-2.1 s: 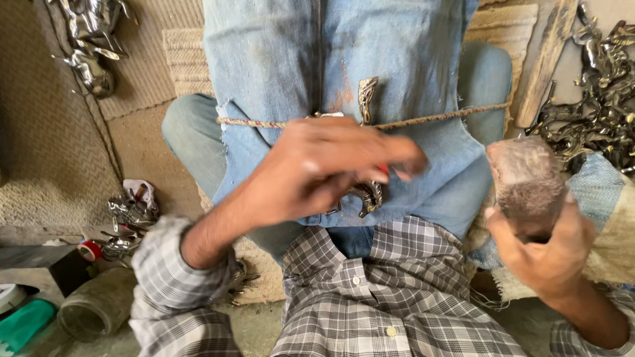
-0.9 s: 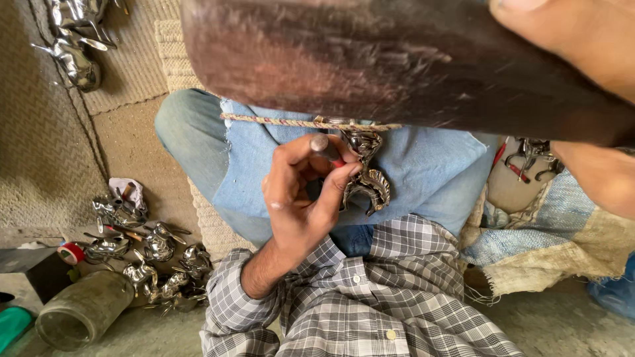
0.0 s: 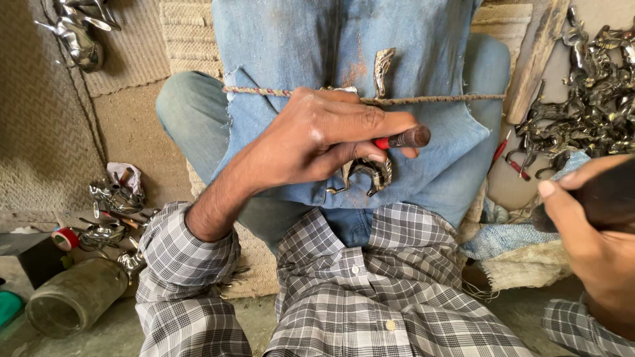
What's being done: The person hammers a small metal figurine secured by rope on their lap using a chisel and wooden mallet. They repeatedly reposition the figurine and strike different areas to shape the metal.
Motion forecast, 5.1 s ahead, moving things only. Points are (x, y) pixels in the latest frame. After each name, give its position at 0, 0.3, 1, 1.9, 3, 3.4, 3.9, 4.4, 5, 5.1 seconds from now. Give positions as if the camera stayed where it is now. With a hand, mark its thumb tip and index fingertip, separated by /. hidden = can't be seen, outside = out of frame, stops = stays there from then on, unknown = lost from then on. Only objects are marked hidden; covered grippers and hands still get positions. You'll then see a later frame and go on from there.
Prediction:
dark wooden mallet: (600, 198) (597, 150) (504, 96) (499, 81) (604, 155) (575, 155) (570, 257) (550, 221) (568, 143) (589, 172)
chisel with red band: (389, 142) (377, 147) (354, 126) (371, 115) (396, 135) (401, 151) (394, 182) (390, 112) (383, 137) (386, 140)
left hand: (376, 154)/(412, 121) (371, 157)/(400, 124) (364, 143)/(355, 93) (372, 138)/(373, 83) (386, 147)/(416, 105) (359, 148)/(426, 129) (356, 166)/(432, 182) (387, 133)/(425, 102) (380, 155)/(403, 107) (382, 158)/(406, 114)
right hand: (549, 195)/(564, 197) (540, 176)/(547, 175) (541, 145)/(526, 87) (540, 133)/(556, 127) (542, 174)/(565, 177) (525, 184)/(587, 156) (486, 204)/(514, 195) (493, 194)/(502, 182) (527, 176)/(563, 159) (533, 185)/(552, 183)

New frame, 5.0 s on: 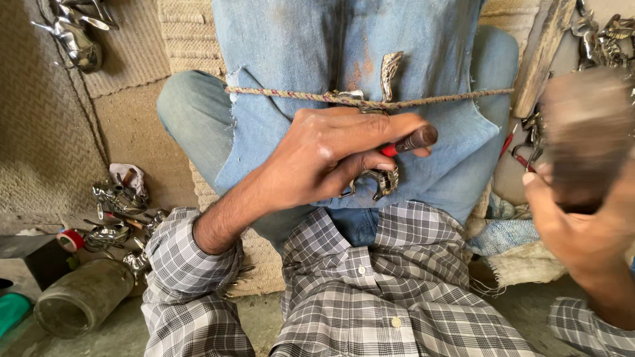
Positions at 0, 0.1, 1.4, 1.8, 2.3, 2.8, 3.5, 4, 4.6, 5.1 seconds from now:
dark wooden mallet: (585, 149) (607, 178) (469, 99) (464, 106) (475, 75) (526, 93) (574, 144) (578, 233) (575, 211) (596, 299)
chisel with red band: (395, 149) (398, 152) (341, 148) (335, 152) (352, 147) (375, 152) (404, 173) (426, 148) (451, 190) (460, 200)
left hand: (391, 167)/(416, 120) (394, 169)/(420, 127) (350, 148)/(337, 120) (347, 152)/(324, 127) (362, 156)/(341, 131) (379, 159)/(374, 130) (392, 181)/(415, 152) (422, 168)/(458, 122) (430, 200)/(497, 187) (438, 199)/(512, 202)
right hand: (541, 181)/(579, 165) (547, 191)/(567, 189) (548, 119)/(538, 67) (564, 103)/(477, 79) (580, 107)/(528, 76) (572, 165)/(550, 101) (566, 195)/(578, 198) (490, 214)/(529, 193) (487, 230)/(551, 216) (525, 251)/(574, 251)

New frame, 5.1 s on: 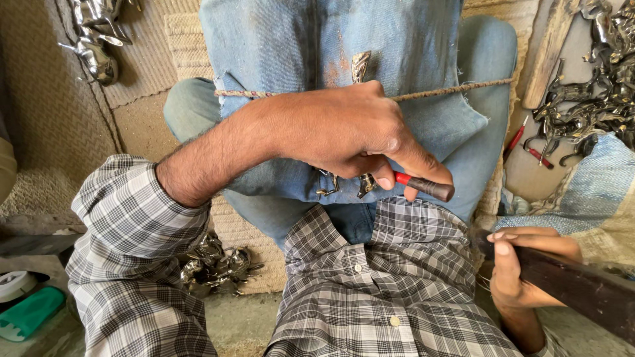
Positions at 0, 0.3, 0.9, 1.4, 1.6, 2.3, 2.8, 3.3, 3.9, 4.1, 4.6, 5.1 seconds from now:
dark wooden mallet: (570, 285) (569, 240) (552, 165) (565, 93) (610, 141) (542, 95) (606, 206) (570, 173) (559, 254) (503, 239) (507, 195) (564, 244)
chisel with red band: (409, 181) (400, 180) (372, 120) (354, 117) (352, 120) (368, 136) (379, 155) (388, 166) (390, 196) (385, 201) (403, 164) (402, 181)
left hand: (390, 182)/(455, 180) (386, 184)/(447, 181) (373, 136)/(389, 97) (361, 133)/(352, 84) (361, 133)/(346, 90) (363, 145)/(375, 104) (360, 167)/(389, 130) (351, 167)/(413, 146) (367, 189)/(424, 191) (365, 201)/(421, 207) (399, 173)/(441, 153) (379, 182)/(441, 174)
right hand: (502, 237)/(547, 236) (486, 208)/(583, 218) (478, 197)/(558, 173) (537, 146)/(555, 134) (559, 145)/(572, 142) (545, 173)/(553, 141) (575, 199)/(591, 203) (512, 206)/(543, 188) (488, 208)/(525, 208) (483, 216)/(502, 212) (475, 202)/(540, 187) (508, 210)/(625, 226)

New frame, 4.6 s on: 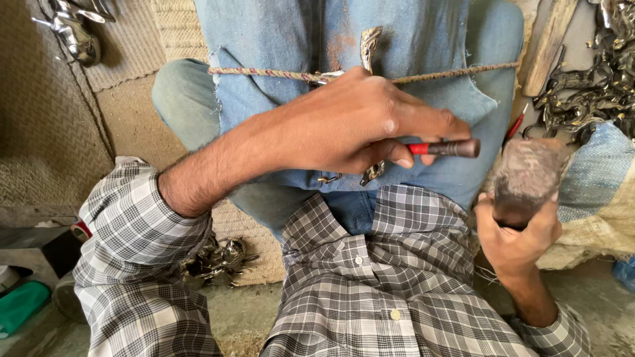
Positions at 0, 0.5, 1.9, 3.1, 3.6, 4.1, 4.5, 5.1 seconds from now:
dark wooden mallet: (524, 183) (582, 234) (605, 122) (544, 166) (491, 100) (466, 105) (462, 112) (460, 125)
chisel with red band: (427, 149) (424, 167) (399, 140) (384, 137) (335, 135) hidden hidden hidden
left hand: (421, 160)/(472, 136) (396, 169)/(469, 160) (395, 149)/(418, 109) (377, 142)/(418, 121) (345, 137)/(321, 98) (343, 147)/(328, 127) (344, 143)/(322, 129) (331, 155)/(309, 147)
right hand: (487, 192)/(564, 175) (521, 200)/outside (543, 196)/(551, 175) (521, 194)/(591, 172) (556, 140)/(560, 97) (541, 145)/(513, 116) (521, 128)/(529, 141) (538, 147)/(505, 162)

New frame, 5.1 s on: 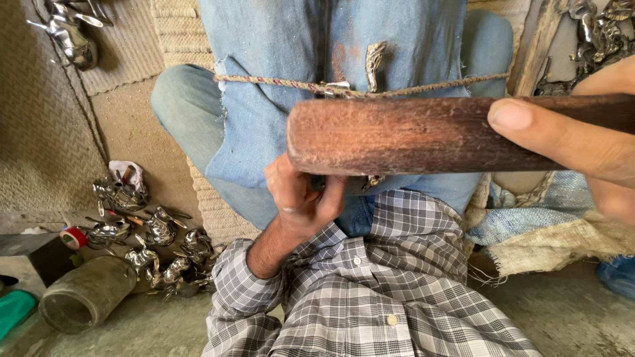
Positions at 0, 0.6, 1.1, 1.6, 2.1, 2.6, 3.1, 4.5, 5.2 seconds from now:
dark wooden mallet: (461, 135) (457, 118) (506, 154) (508, 147) (511, 139) (515, 127) stops
chisel with red band: hidden (295, 166) (308, 178) (321, 190) (334, 201) (260, 181) (285, 207) (184, 133) hidden
metal horse figurine: (359, 94) (359, 94) (359, 94) (359, 94) (357, 144) (307, 125) (318, 136) (346, 152) (349, 126)
twisted rope: (365, 95) (365, 95) (365, 95) (365, 95) (365, 95) (365, 95) (356, 106) (341, 151) (341, 146)
left hand: (338, 162)/(319, 156) (325, 171)/(282, 158) outside outside (345, 199)/(345, 186) (285, 172)/(290, 179) (309, 190)/(307, 162) (188, 111)/(184, 111) (356, 179)/(338, 155)
right hand: (533, 156)/(502, 169) (533, 137)/(503, 88) (489, 145)/(529, 114) (491, 162)/(503, 152) (371, 195)/(381, 177) (294, 210)/(284, 200) (375, 117)/(370, 92) (330, 194)/(345, 174) (347, 163)/(342, 141)

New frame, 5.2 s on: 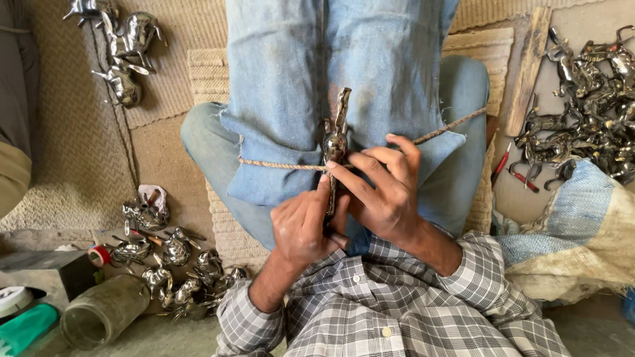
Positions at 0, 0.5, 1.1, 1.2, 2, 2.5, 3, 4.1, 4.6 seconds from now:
dark wooden mallet: (491, 129) (491, 129) (477, 184) (476, 190) (556, 149) (508, 74) (409, 74) (506, 91) (495, 120)
chisel with red band: hidden hidden (277, 156) (298, 143) (299, 131) (299, 138) (315, 133) (355, 135) (366, 141)
metal horse figurine: (335, 149) (327, 152) stops
twisted rope: (332, 168) (330, 167) (352, 161) stops
left hand: (346, 196)/(329, 174) (340, 206)/(315, 180) (289, 158)/(288, 138) (299, 149)/(299, 131) (320, 137)/(281, 110) (320, 139)/(272, 113) (324, 139)/(304, 120) (348, 146)/(357, 116) (360, 150)/(379, 115)
right hand: (338, 183)/(332, 162) (324, 185)/(326, 161) (486, 155)/(499, 133) (466, 173)/(473, 146) (523, 183)/(548, 126) (473, 153)/(512, 41) (499, 121)/(454, 67) (521, 151)/(530, 105) (513, 173)/(528, 142)

